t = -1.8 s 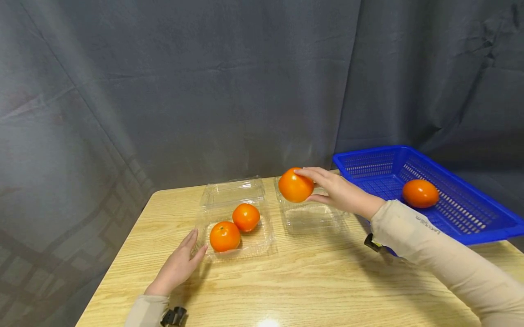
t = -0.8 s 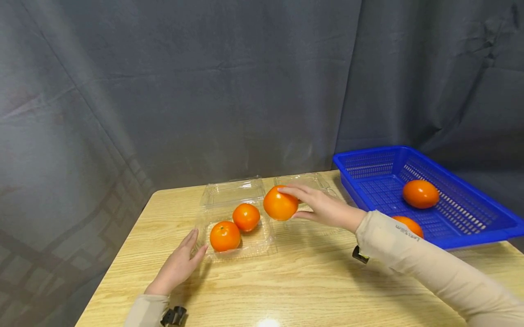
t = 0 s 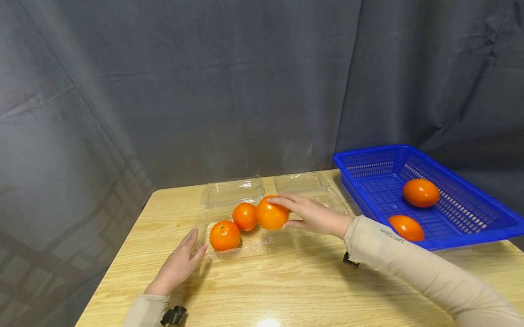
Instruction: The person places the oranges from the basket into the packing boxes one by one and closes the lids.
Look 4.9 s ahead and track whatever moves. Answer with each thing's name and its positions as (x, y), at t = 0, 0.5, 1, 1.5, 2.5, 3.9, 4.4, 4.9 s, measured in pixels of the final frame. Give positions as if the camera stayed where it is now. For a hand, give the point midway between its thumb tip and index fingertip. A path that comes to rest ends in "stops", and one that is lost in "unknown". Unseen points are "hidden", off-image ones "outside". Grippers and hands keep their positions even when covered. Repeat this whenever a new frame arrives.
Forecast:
orange: (273, 213) (268, 217) (264, 220) (258, 221) (255, 229) stops
right hand: (279, 217) (273, 222) (269, 224) (262, 225) (257, 231) (256, 234) (256, 234) (256, 210)

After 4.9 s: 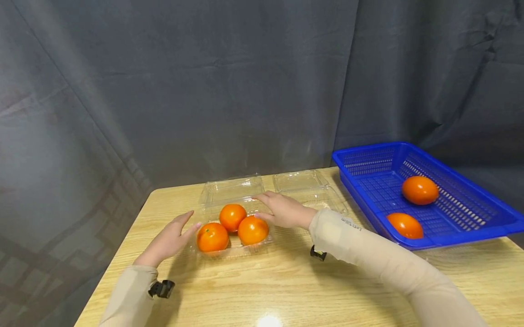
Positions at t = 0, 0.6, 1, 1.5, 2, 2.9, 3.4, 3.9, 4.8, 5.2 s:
clear plastic clamshell box: (233, 220) (233, 220) (233, 220) (233, 220) (233, 218) (233, 216) (233, 213) (233, 211) stops
left hand: (198, 218) (198, 204) (199, 201) (200, 202) (204, 200) stops
right hand: (255, 209) (256, 187) (258, 190) (257, 191) (256, 193) (258, 189) (262, 186) stops

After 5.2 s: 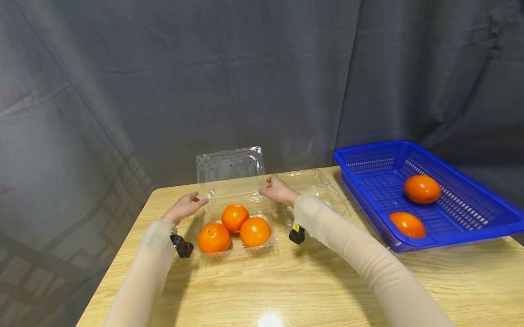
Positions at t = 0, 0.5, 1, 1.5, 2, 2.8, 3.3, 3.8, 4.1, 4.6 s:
left hand: (203, 197) (202, 197) (202, 195) (200, 187) (197, 182) (195, 177) (192, 174) (189, 172) stops
right hand: (265, 186) (265, 185) (265, 185) (265, 184) (266, 181) (265, 174) (265, 171) (264, 167) stops

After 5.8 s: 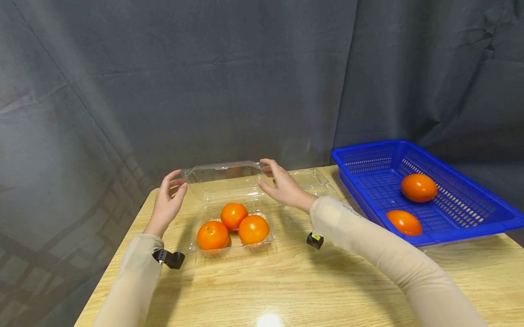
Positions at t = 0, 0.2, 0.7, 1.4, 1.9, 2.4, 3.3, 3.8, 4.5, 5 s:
clear plastic clamshell box: (230, 209) (230, 210) (230, 210) (230, 211) (230, 213) (230, 215) (230, 218) stops
left hand: (183, 177) (183, 179) (183, 182) (183, 186) (183, 190) (181, 194) (184, 205) (186, 210) (187, 216) (187, 223)
right hand: (262, 172) (262, 173) (262, 176) (263, 180) (264, 184) (265, 189) (267, 197) (267, 202) (266, 208) (268, 213)

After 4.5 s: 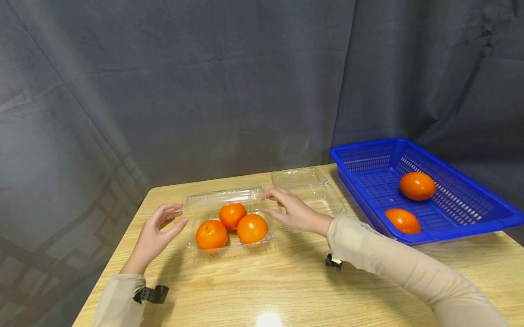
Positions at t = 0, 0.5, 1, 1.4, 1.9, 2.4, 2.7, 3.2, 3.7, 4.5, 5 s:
left hand: (185, 216) (186, 223) (185, 226) (186, 229) (185, 234) (187, 240) (188, 244) (189, 247) (191, 252) (192, 258) (191, 256)
right hand: (265, 208) (266, 213) (267, 215) (267, 217) (268, 223) (270, 230) (270, 234) (270, 237) stops

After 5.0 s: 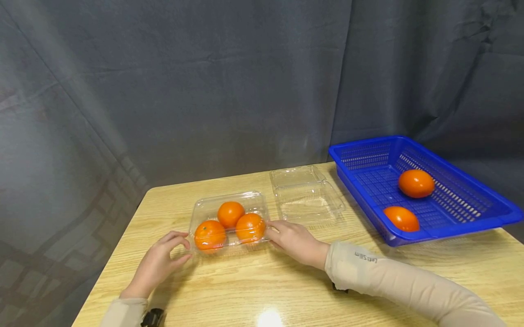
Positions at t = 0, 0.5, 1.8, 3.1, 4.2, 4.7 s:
left hand: (190, 257) (189, 256) (190, 257) (190, 258) (199, 245) (249, 230)
right hand: (269, 239) (269, 237) (272, 237) (273, 237) (273, 241) (295, 235)

